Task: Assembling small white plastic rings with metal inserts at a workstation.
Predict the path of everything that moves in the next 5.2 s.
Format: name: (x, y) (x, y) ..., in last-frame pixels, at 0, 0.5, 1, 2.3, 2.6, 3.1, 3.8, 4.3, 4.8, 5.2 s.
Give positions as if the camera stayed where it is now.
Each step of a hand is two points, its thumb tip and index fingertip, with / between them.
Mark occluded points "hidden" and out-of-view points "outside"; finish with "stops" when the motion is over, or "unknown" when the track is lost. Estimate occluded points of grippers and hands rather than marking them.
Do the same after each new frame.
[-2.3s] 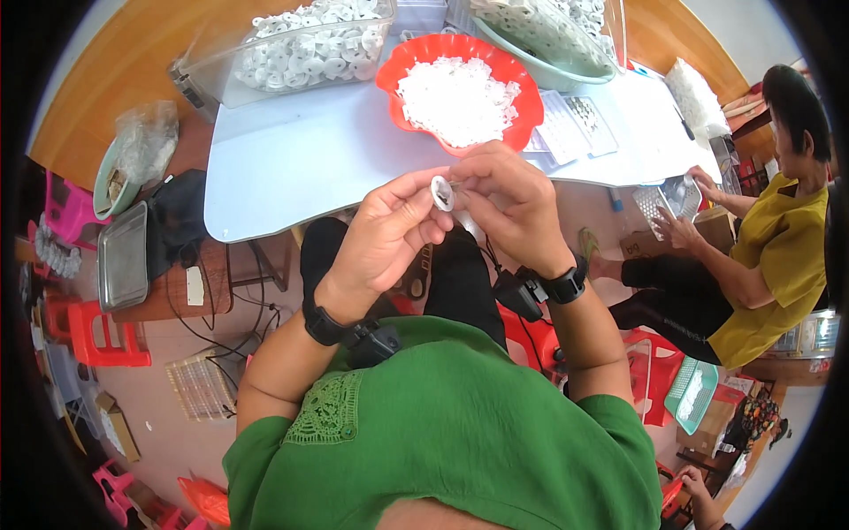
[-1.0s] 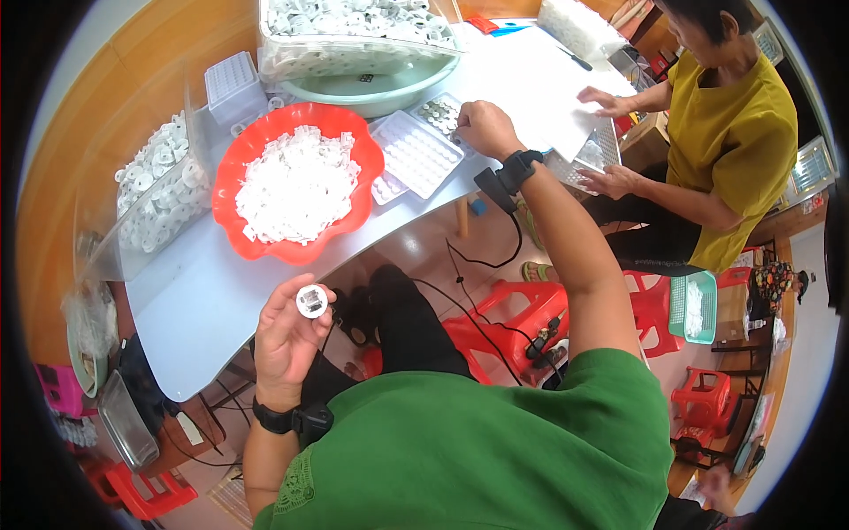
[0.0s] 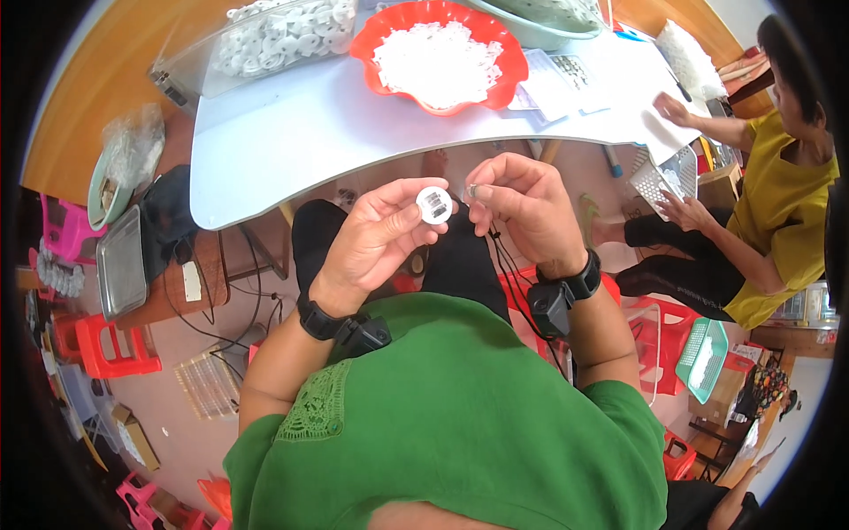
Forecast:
round white plastic housing: (434, 204) (432, 221) (429, 218) (420, 212) (416, 226) (426, 207) (433, 217) (432, 225) (435, 215) (436, 192)
small metal button cell: (471, 191) (450, 215) (436, 218) (447, 206) (437, 207) (429, 211) (431, 219) (429, 225) (434, 217) hidden
left hand: (416, 206)/(439, 182) (417, 236)/(434, 191) (421, 234)/(435, 192) (405, 217)/(429, 189) (395, 200)/(426, 207) (414, 208)/(441, 195) (421, 218)/(448, 207) (425, 225)/(448, 216) (427, 222)/(449, 210) (430, 189)/(453, 190)
right hand: (481, 190)/(476, 188) (463, 220)/(470, 216) (449, 219)/(454, 216) (459, 214)/(458, 205) (452, 213)/(451, 201) (446, 212)/(447, 204) (455, 220)/(452, 212) (450, 228)/(458, 224) (453, 210)/(462, 206) (582, 100)/(581, 102)

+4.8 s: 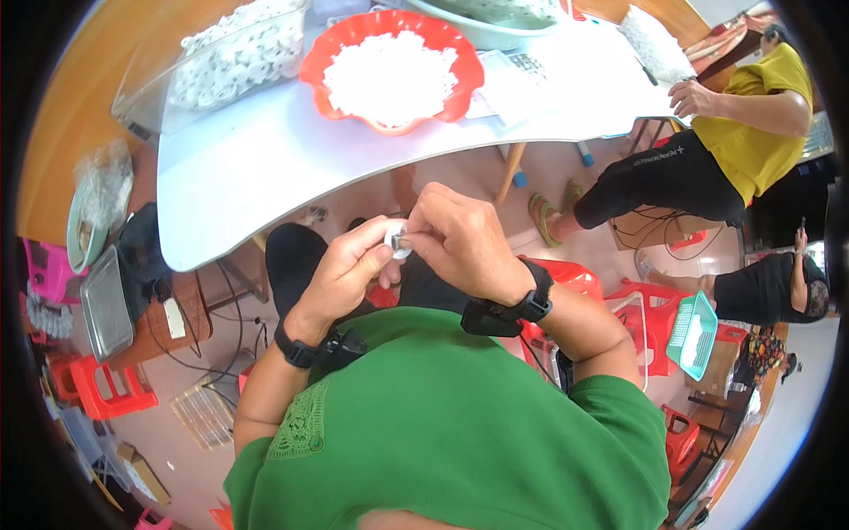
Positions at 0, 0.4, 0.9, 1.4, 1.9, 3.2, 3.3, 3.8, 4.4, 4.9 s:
round white plastic housing: (398, 238) (396, 216) (401, 204) (414, 212) (419, 254) (416, 267) (411, 265) (402, 254) stops
small metal button cell: hidden hidden hidden hidden (425, 251) (418, 266) (414, 266) (403, 260) hidden hidden
left hand: (391, 246)/(412, 231) (389, 215)/(414, 211) (392, 201)/(412, 195) (399, 211)/(421, 201) (410, 258)/(425, 244) (410, 270)/(423, 262) (399, 266)/(419, 255) (401, 269)/(406, 247) (408, 270)/(410, 247) (400, 268)/(406, 251)
right hand: (416, 232)/(424, 228) (544, 100)/(543, 102) (543, 99)/(541, 98) (531, 138)/(532, 130) (439, 259)/(443, 253) (422, 263)/(428, 249) (420, 265)/(424, 253) (419, 268)/(418, 261) stops

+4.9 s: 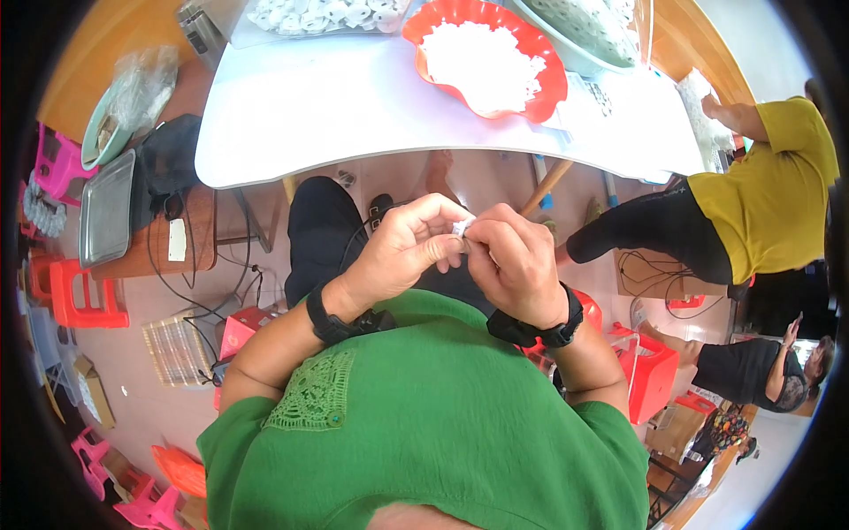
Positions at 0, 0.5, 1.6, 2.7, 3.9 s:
round white plastic housing: (462, 228) (460, 230) (422, 153) (424, 164) (464, 214)
small white plastic cover: hidden hidden hidden (537, 91) (468, 216)
left hand: (464, 242)/(469, 228) (469, 244)/(470, 228) (405, 148)/(430, 140) (407, 158)/(434, 150) (448, 211)/(472, 194)
right hand: (476, 243)/(480, 235) (476, 243)/(483, 240) (547, 82)/(545, 81) (534, 99)/(533, 101) (480, 217)/(483, 210)

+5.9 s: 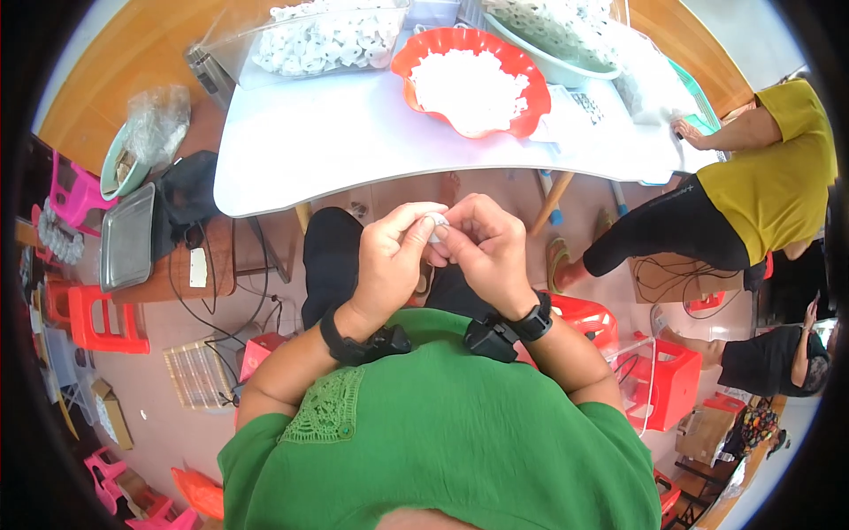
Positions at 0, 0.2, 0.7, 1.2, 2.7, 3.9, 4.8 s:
round white plastic housing: (436, 228) (442, 212) (400, 125) hidden hidden hidden hidden
round white plastic housing: hidden hidden hidden hidden (530, 111) (457, 211) (468, 182)
left hand: (426, 217)/(441, 208) (416, 203)/(437, 188) (396, 118)/(406, 121) (346, 42)/(362, 40) (411, 156)/(428, 142) (446, 210)/(456, 193) (452, 182)/(467, 169)
right hand: (443, 227)/(448, 224) (454, 211)/(456, 209) (497, 196)/(498, 189) (589, 88)/(589, 91) (557, 143)/(558, 127) (552, 160)/(550, 147) (620, 129)/(622, 127)

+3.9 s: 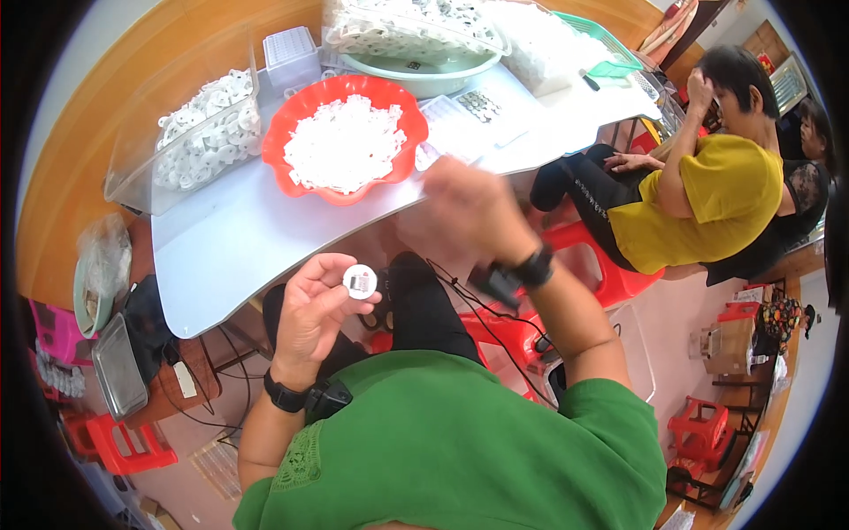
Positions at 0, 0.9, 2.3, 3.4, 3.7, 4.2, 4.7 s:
round white plastic housing: (359, 281) (361, 248) (367, 305) (361, 272) (358, 266) (366, 259) (367, 280)
left hand: (347, 286)/(354, 263) (345, 256)/(358, 235) (355, 314)/(367, 290) (349, 283)/(360, 262) (346, 274)/(357, 255) (349, 266)/(361, 248) (353, 290)/(365, 267)
right hand: (442, 190)/(435, 179) (519, 118)/(520, 115) (386, 301)/(383, 299) (488, 149)/(489, 148) (497, 131)/(495, 130) (514, 113)/(511, 113) (422, 249)/(419, 238)

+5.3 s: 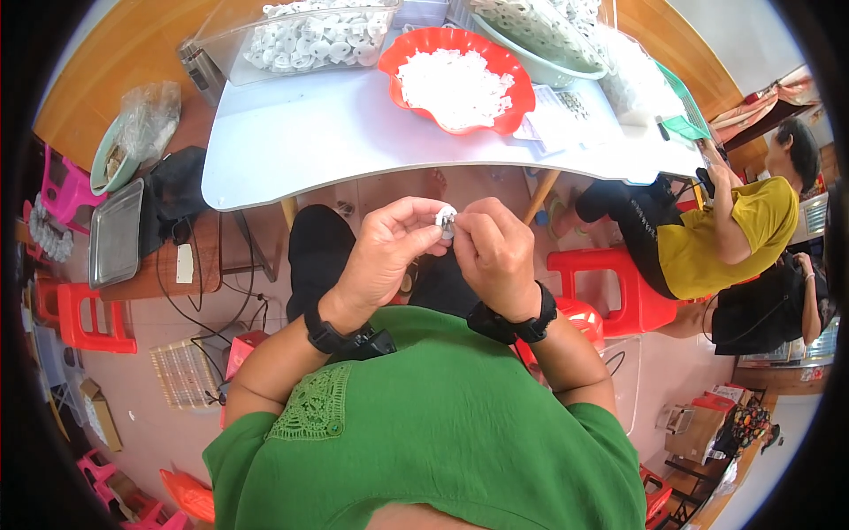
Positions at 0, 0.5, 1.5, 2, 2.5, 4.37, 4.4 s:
round white plastic housing: (446, 221) (444, 229) (440, 225) (441, 224) (440, 212) (402, 174) (402, 173)
left hand: (435, 227)/(449, 209) (437, 236)/(451, 219) (431, 233)/(447, 218) (427, 228)/(444, 212) (431, 220)/(442, 198) (387, 170)/(409, 163) (388, 170)/(409, 162)
right hand: (461, 227)/(466, 228) (459, 230)/(466, 228) (454, 230)/(458, 225) (446, 224)/(453, 221) (453, 221)/(458, 209) (506, 100)/(504, 103) (501, 102)/(500, 104)

